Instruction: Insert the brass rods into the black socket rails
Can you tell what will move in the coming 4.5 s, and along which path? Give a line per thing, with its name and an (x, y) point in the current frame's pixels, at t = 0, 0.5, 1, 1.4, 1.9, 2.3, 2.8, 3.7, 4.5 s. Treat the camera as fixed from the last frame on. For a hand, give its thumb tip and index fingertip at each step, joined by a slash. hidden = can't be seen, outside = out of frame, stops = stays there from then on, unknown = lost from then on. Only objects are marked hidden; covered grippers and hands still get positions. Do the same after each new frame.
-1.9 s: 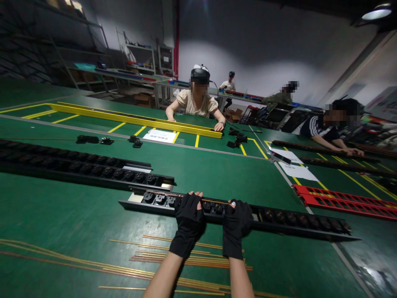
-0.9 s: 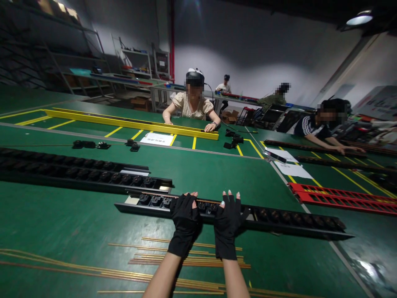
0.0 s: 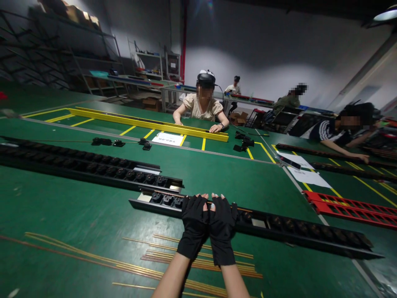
left hand: (203, 205)/(208, 197) (199, 202)/(201, 196) (163, 192)/(165, 187) (163, 193)/(166, 188) unknown
right hand: (213, 208)/(211, 197) (213, 204)/(212, 204) (214, 204)/(212, 204) (215, 205)/(213, 205) (216, 205)/(214, 203) (216, 205)/(214, 204) (221, 205)/(218, 204) (219, 208)/(219, 197) (212, 209)/(211, 199)

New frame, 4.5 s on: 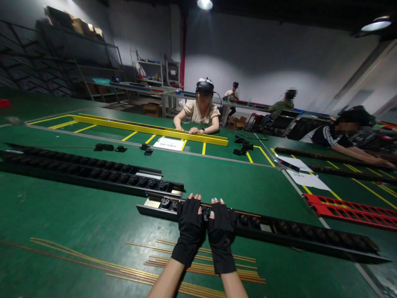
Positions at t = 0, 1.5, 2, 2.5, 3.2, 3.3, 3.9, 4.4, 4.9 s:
left hand: (198, 209)/(200, 197) (182, 201)/(184, 191) (197, 208)/(199, 196) (209, 213)/(212, 201) stops
right hand: (213, 213)/(212, 202) (215, 213)/(212, 202) (215, 213)/(212, 202) (215, 214)/(212, 202) (223, 213)/(221, 203) (227, 214)/(224, 203) (236, 213)/(234, 204) (245, 215)/(246, 206) (242, 215)/(243, 204)

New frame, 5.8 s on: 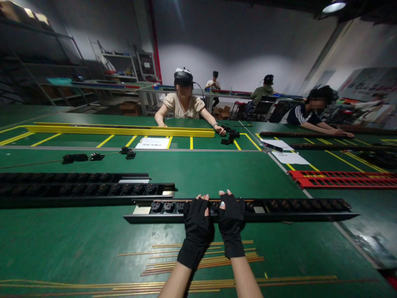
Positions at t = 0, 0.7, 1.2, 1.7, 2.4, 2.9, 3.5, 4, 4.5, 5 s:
left hand: (204, 210)/(207, 196) (205, 209)/(208, 197) (204, 208)/(206, 196) (202, 208)/(203, 196) (188, 202)/(190, 191) (174, 202)/(176, 192) (162, 201)/(166, 193) (175, 202)/(178, 191) (181, 203)/(184, 194) (190, 206)/(192, 193)
right hand: (223, 204)/(220, 194) (218, 206)/(214, 194) (214, 206)/(211, 194) stops

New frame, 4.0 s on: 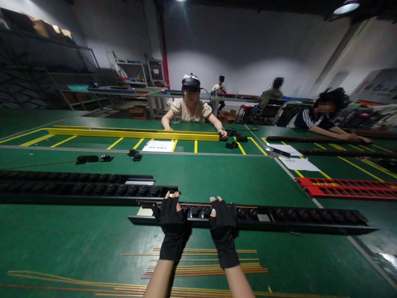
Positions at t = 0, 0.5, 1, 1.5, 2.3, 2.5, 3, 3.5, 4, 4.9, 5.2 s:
left hand: (178, 205)/(180, 195) (183, 207)/(186, 197) (191, 210)/(194, 197) (208, 210)/(209, 198) (207, 213)/(211, 201) (208, 212)/(212, 201) (207, 213)/(211, 200) (207, 212)/(212, 200) (207, 213)/(211, 201) (208, 213)/(211, 202) (210, 212)/(212, 201)
right hand: (215, 211)/(211, 200) (215, 211)/(210, 200) (215, 211)/(210, 200) (215, 210)/(211, 200) (222, 209)/(219, 199) (224, 209)/(222, 198) (231, 210)/(229, 198) (239, 208)/(237, 198) (242, 209)/(242, 198) (221, 210)/(219, 200) (217, 212)/(213, 200)

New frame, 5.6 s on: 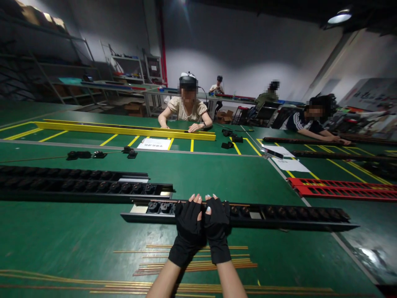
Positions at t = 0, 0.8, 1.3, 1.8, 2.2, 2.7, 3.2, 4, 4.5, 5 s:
left hand: (198, 211)/(202, 198) (176, 204)/(179, 192) (163, 201)/(166, 192) (173, 202)/(175, 192) (182, 205)/(185, 193) (192, 208)/(195, 196) stops

